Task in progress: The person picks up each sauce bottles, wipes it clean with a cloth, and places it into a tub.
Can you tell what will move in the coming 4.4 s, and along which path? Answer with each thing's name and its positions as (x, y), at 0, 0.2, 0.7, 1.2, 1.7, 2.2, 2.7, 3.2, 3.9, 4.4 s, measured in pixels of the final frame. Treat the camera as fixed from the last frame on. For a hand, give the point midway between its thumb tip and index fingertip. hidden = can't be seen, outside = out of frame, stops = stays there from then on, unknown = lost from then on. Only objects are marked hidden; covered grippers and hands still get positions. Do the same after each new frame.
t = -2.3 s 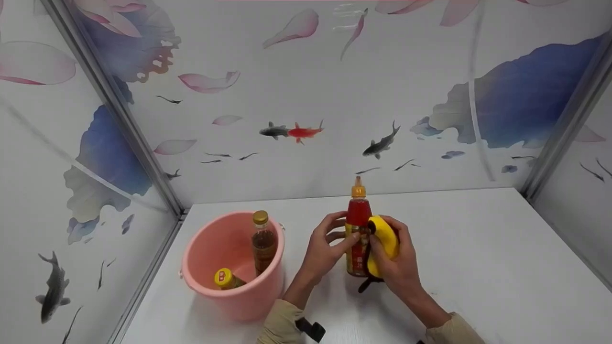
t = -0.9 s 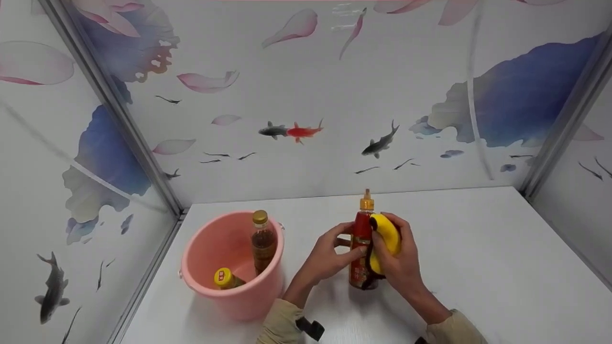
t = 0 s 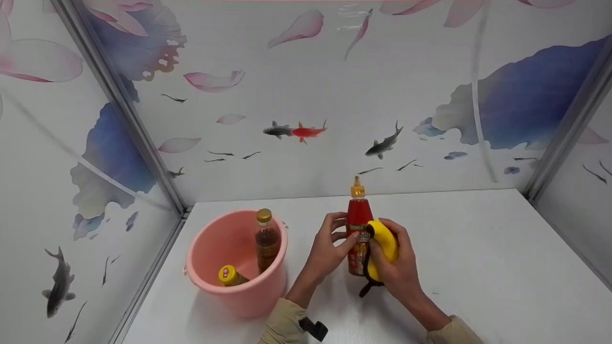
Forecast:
red sauce squeeze bottle with orange nozzle: (359, 231) (360, 232) (360, 238) (362, 245) (362, 239) (360, 231) (356, 224) (359, 234) (363, 253) (363, 245)
left hand: (359, 223) (361, 225) (364, 231) (368, 238) (366, 231) (362, 224) (356, 218) (362, 226) (369, 244) (368, 236)

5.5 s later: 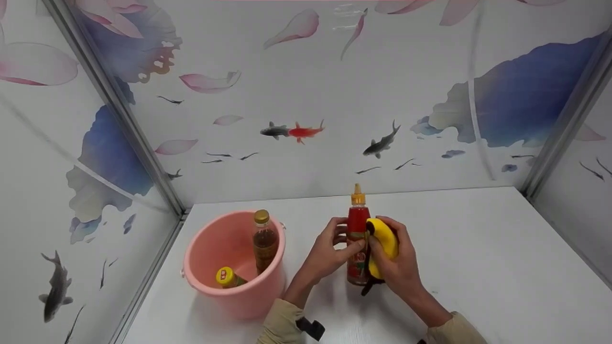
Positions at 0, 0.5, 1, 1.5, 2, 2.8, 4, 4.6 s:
red sauce squeeze bottle with orange nozzle: (359, 240) (363, 248) (359, 235) (355, 229) (358, 238) (363, 249) (336, 214) (271, 212)
left hand: (363, 231) (369, 238) (360, 226) (355, 220) (360, 229) (368, 239) (334, 209) (274, 210)
right hand: (377, 230) (382, 226) (378, 229) (373, 233) (376, 231) (381, 228) (383, 227) (394, 228)

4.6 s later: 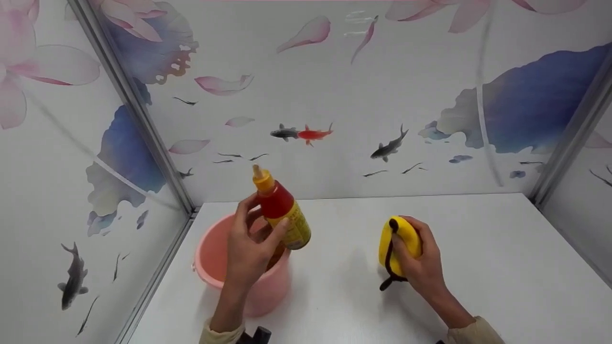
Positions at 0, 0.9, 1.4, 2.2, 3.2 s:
red sauce squeeze bottle with orange nozzle: (281, 210) (254, 221) (265, 234) (265, 253) (258, 265)
left hand: (283, 208) (255, 217) (270, 228) (276, 222) (345, 226)

